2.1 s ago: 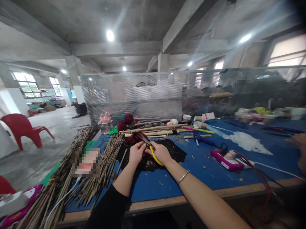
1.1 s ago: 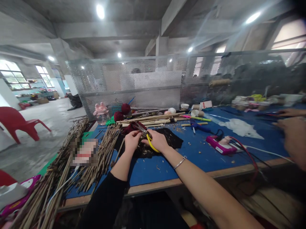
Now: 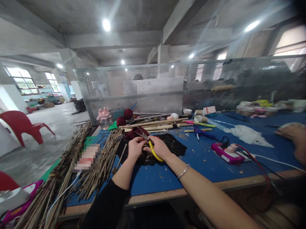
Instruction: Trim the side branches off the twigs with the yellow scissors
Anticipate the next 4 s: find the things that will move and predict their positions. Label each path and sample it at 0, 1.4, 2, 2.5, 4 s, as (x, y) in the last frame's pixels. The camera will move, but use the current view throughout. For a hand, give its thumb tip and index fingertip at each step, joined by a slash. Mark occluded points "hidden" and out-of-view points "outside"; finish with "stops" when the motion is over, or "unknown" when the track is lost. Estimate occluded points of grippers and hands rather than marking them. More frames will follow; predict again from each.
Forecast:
yellow-handled scissors: (150, 142) (168, 134) (157, 135) (159, 134) (153, 142)
thin brown twig: (145, 140) (135, 134) (135, 137) (139, 131) (148, 139)
left hand: (147, 141)/(146, 139) (137, 135)/(138, 136) (136, 136)/(139, 138) (141, 131)/(143, 132) (149, 139)/(151, 140)
right hand: (145, 148)/(147, 139) (162, 132)/(162, 134) (153, 134)/(156, 137) (156, 136)/(159, 137) (148, 147)/(156, 142)

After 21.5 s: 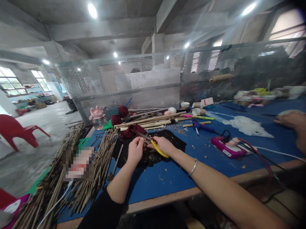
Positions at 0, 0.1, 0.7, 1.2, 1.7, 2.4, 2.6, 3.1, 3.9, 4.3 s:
yellow-handled scissors: (152, 141) (152, 140) (152, 141) (151, 142) (151, 142) (156, 136) (164, 131) (164, 131) (161, 133) (161, 133)
left hand: (144, 138)/(146, 141) (144, 138)/(146, 140) (142, 140)/(144, 141) (141, 140)/(145, 140) (142, 139)/(145, 142) (142, 138)/(141, 144) (144, 142)/(142, 141) (103, 144)/(100, 146) (105, 137)/(100, 141) (106, 146)/(104, 148)
right hand: (148, 146)/(154, 145) (148, 144)/(154, 144) (148, 149)/(152, 141) (147, 149)/(151, 143) (146, 149)/(151, 143) (151, 140)/(157, 137) (159, 130)/(163, 133) (159, 132)/(162, 134) (157, 135)/(161, 135) (157, 135)/(161, 136)

